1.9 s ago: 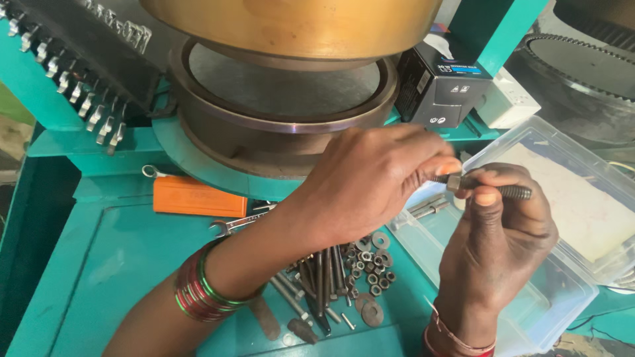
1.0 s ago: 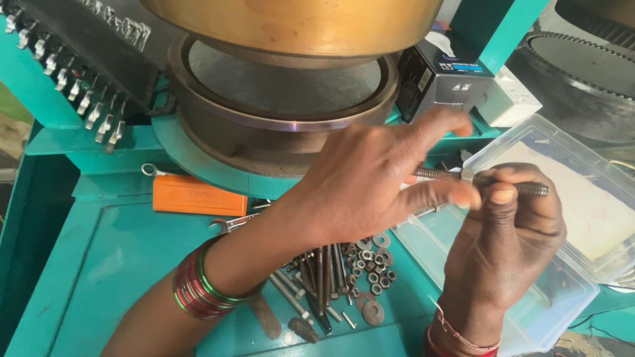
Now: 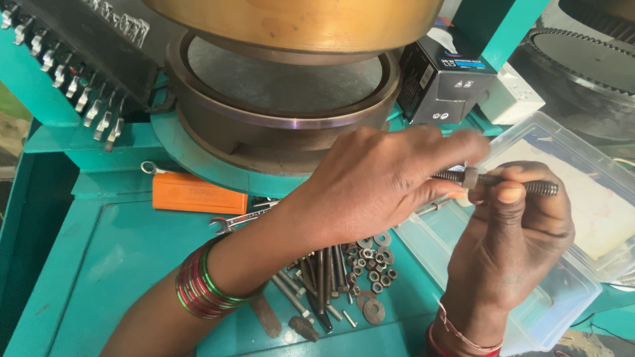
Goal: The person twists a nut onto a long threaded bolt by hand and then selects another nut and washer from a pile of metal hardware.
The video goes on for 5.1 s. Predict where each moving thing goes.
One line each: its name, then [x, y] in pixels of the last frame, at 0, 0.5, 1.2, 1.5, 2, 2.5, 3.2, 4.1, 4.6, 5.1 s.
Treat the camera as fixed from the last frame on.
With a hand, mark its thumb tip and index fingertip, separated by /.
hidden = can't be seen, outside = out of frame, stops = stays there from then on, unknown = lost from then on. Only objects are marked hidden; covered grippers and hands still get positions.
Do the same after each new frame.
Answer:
metal hex nut: [470, 178] [468, 176] [466, 176] [463, 175] [459, 175] [455, 174] [446, 169] [440, 172] [431, 168] [424, 166]
left hand: [468, 198]/[469, 151] [466, 192]/[463, 156] [466, 209]/[455, 133] [462, 191]/[451, 127] [473, 197]/[455, 126] [469, 160]/[450, 127] [465, 196]/[450, 127] [454, 159]/[439, 138] [451, 139]/[440, 122] [456, 141]/[440, 120]

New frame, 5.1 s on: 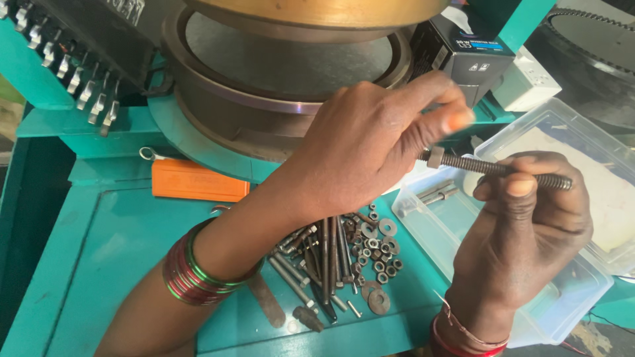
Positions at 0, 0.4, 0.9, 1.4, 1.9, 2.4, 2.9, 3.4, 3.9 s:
metal hex nut: [436, 157] [435, 157] [429, 157] [425, 160] [423, 157] [420, 155] [418, 149] [417, 146] [414, 146]
left hand: [473, 130]/[456, 105] [469, 128]/[454, 106] [465, 136]/[446, 110] [464, 150]/[447, 117] [448, 155]/[432, 118] [445, 191]/[441, 115] [446, 179]/[434, 122] [444, 164]/[433, 107] [440, 170]/[420, 129]

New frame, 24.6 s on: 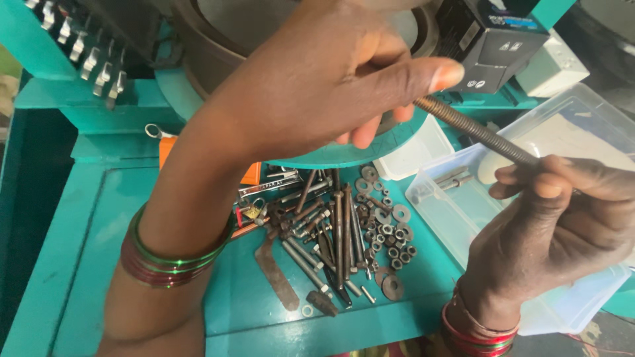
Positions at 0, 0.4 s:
left hand: [445, 74]/[382, 120] [437, 105]/[416, 104]

